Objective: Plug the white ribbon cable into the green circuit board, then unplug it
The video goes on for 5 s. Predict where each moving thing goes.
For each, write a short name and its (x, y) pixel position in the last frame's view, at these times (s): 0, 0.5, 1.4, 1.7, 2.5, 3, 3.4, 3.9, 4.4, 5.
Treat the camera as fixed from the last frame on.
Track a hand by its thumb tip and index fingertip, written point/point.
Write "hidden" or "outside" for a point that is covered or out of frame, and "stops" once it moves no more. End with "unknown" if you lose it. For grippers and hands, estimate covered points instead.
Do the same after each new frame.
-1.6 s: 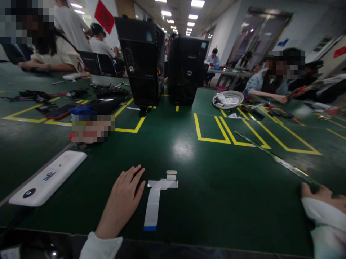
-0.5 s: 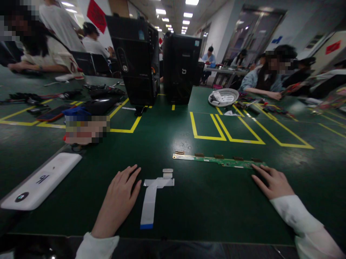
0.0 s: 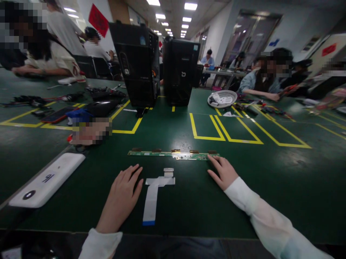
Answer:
long green circuit board: (173, 155) (159, 154) stops
white ribbon cable: (152, 192) (152, 192) (152, 192) (165, 182) (162, 173) (162, 172) (162, 172) (162, 172) (173, 174) (163, 179)
left hand: (143, 180)/(142, 168) (142, 181)/(142, 168) (143, 181)/(143, 168) (162, 188)/(167, 175) (182, 184)/(182, 167) (181, 183)/(182, 167) (181, 182)/(181, 167) (180, 180)/(182, 167) (178, 178)/(181, 166) (129, 183)/(128, 169)
right hand: (209, 170)/(208, 155) (190, 168)/(191, 154) (190, 165)/(185, 159) (190, 166)/(185, 159) stops

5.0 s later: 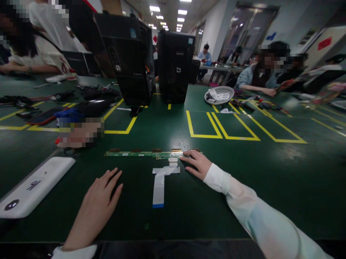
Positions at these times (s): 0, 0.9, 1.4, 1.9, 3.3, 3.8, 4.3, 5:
long green circuit board: (153, 155) (155, 154) (155, 155) (157, 155) hidden hidden (279, 155) (277, 150)
white ribbon cable: (159, 180) (162, 180) (162, 181) (162, 180) hidden hidden (265, 155) (262, 148)
right hand: (187, 168)/(180, 159) (182, 178)/(175, 166) stops

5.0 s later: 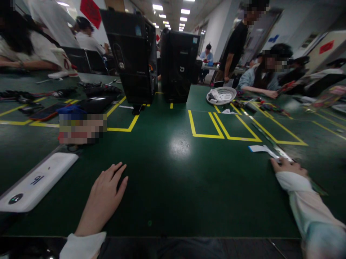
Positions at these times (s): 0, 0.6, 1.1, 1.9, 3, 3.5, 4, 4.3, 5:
long green circuit board: (279, 151) (281, 152) (281, 151) (281, 151) (281, 151) (281, 150) (266, 157) (261, 160) (241, 155)
white ribbon cable: (263, 149) (263, 149) (257, 151) (165, 173) (143, 193) stops
right hand: (272, 156)/(279, 160) (273, 157)/(279, 158) (266, 158)/(268, 156) (182, 171)/(176, 161) (210, 147)/(212, 138) (272, 150)/(281, 153) (270, 163)/(269, 159) (280, 172)/(290, 168) (276, 169)/(281, 162)

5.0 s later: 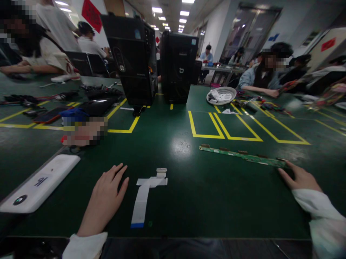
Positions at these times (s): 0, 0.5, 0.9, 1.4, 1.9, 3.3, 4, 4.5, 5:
long green circuit board: (242, 155) (214, 150) (178, 148) (160, 148) (160, 148) (160, 152) stops
white ribbon cable: (143, 194) (143, 194) (143, 194) (143, 194) (143, 194) (159, 172) (160, 172) (160, 172) (161, 179)
left hand: (128, 179)/(126, 167) (128, 179)/(126, 166) (128, 179)/(126, 167) (128, 179)/(126, 167) (128, 179)/(125, 167) (178, 182)/(181, 168) (178, 179)/(182, 167) (179, 179)/(182, 166) (152, 182)/(154, 167)
right hand: (278, 169)/(283, 162) (252, 163)/(250, 155) (216, 160)/(214, 152) (192, 162)/(190, 152) (183, 165)/(181, 153) (185, 171)/(181, 158) stops

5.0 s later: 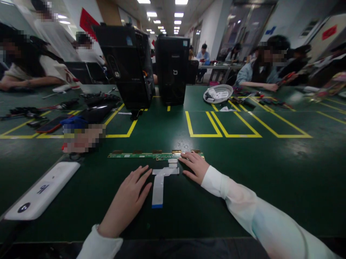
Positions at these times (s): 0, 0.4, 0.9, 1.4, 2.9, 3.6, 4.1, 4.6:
long green circuit board: (156, 156) (155, 155) (153, 155) (152, 157) (248, 159) (283, 160) (281, 155) (279, 150)
white ribbon cable: (159, 181) (159, 181) (160, 181) (160, 181) (258, 182) (271, 165) (269, 163) (268, 160)
left hand: (150, 184)/(152, 170) (132, 187)/(131, 174) (136, 183)/(134, 170) stops
right hand: (184, 172)/(179, 159) (178, 179)/(171, 167) (176, 180)/(170, 166) (176, 181)/(171, 166) (281, 190)/(270, 176) (296, 190)/(286, 182) unknown

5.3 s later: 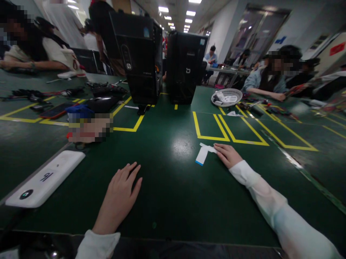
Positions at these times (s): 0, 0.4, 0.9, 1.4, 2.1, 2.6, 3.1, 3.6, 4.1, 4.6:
long green circuit board: (292, 160) (292, 160) (292, 160) (286, 156) (274, 165) (270, 168) (254, 164) (207, 152) (166, 153) (166, 153)
white ribbon cable: (204, 151) (163, 183) (154, 195) stops
right hand: (217, 152)/(211, 147) (181, 181)/(174, 168) (189, 171)/(184, 156) (279, 153)/(292, 157) (268, 170)/(269, 163) (300, 180)/(311, 180) (283, 175)/(284, 168) (231, 166)/(231, 158) (197, 164)/(196, 154) (194, 167)/(190, 157)

